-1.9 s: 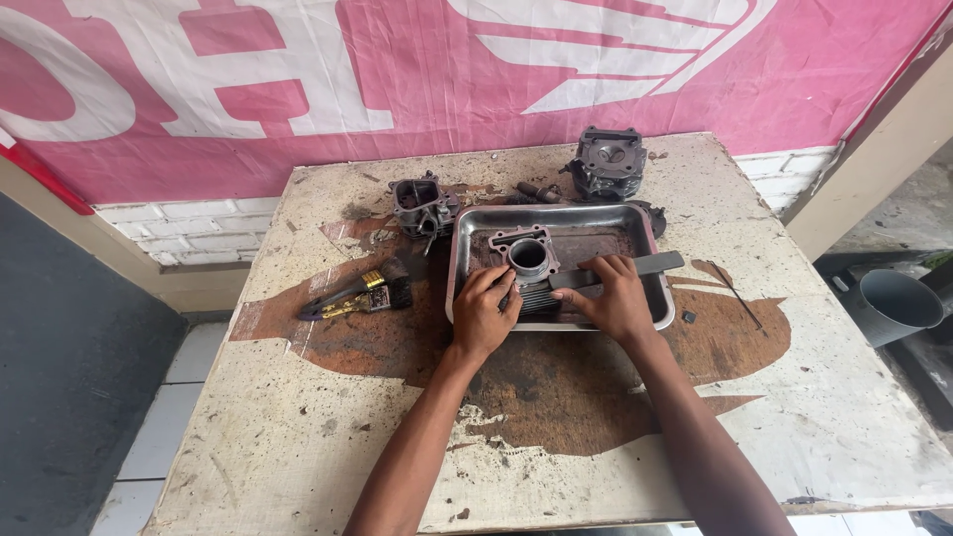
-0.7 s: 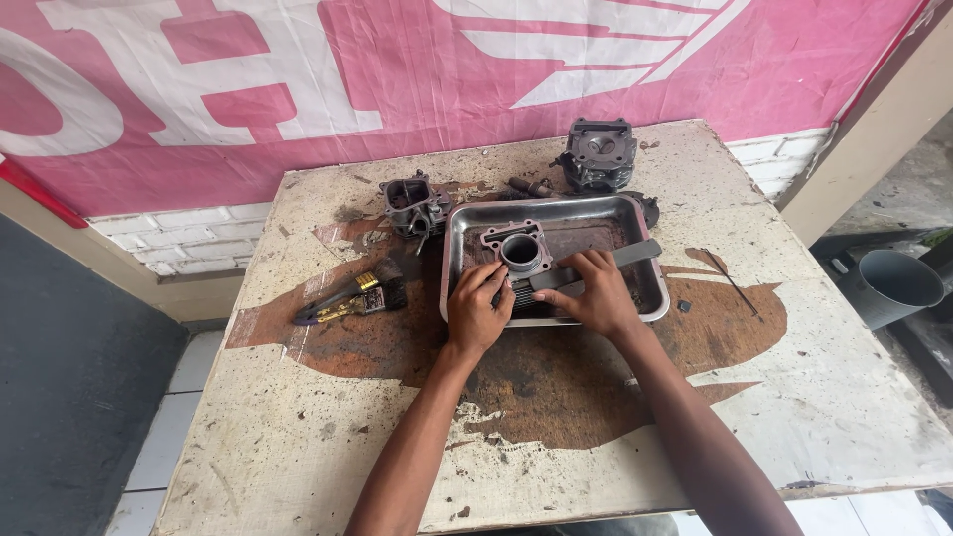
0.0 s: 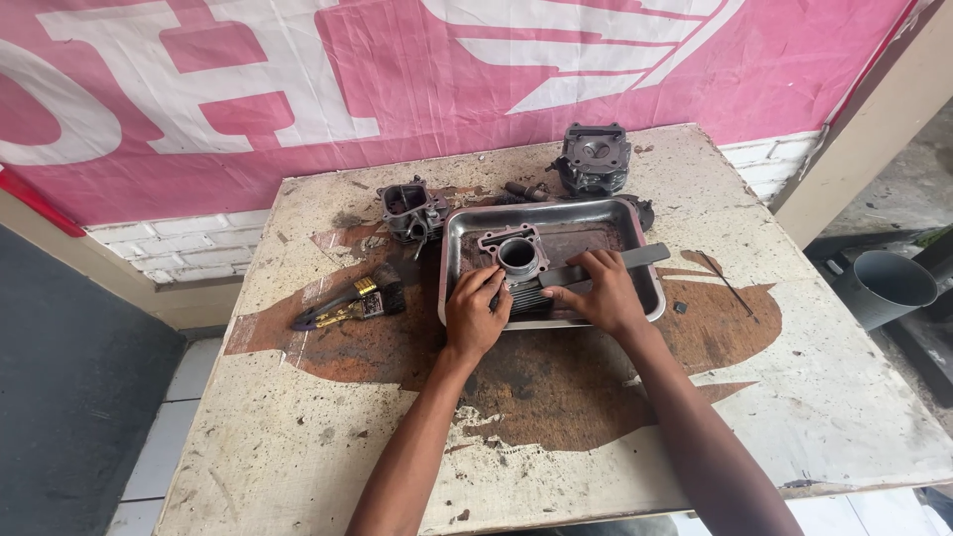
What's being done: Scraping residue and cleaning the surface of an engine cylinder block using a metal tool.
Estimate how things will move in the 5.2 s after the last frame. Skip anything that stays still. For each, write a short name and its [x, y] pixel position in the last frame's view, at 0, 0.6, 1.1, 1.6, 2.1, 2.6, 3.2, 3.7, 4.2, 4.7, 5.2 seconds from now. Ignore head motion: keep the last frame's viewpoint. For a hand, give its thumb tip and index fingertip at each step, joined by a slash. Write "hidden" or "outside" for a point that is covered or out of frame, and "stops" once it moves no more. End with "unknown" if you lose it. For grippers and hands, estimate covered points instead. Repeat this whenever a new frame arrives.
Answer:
left hand: [501, 285]/[504, 271] [502, 284]/[505, 271] [502, 285]/[505, 270] [500, 285]/[503, 271] [501, 285]/[504, 272] [501, 285]/[504, 271] [501, 284]/[504, 270] [501, 285]/[504, 271] [487, 273]/[504, 271] [470, 270]/[482, 254] [525, 291]/[498, 253]

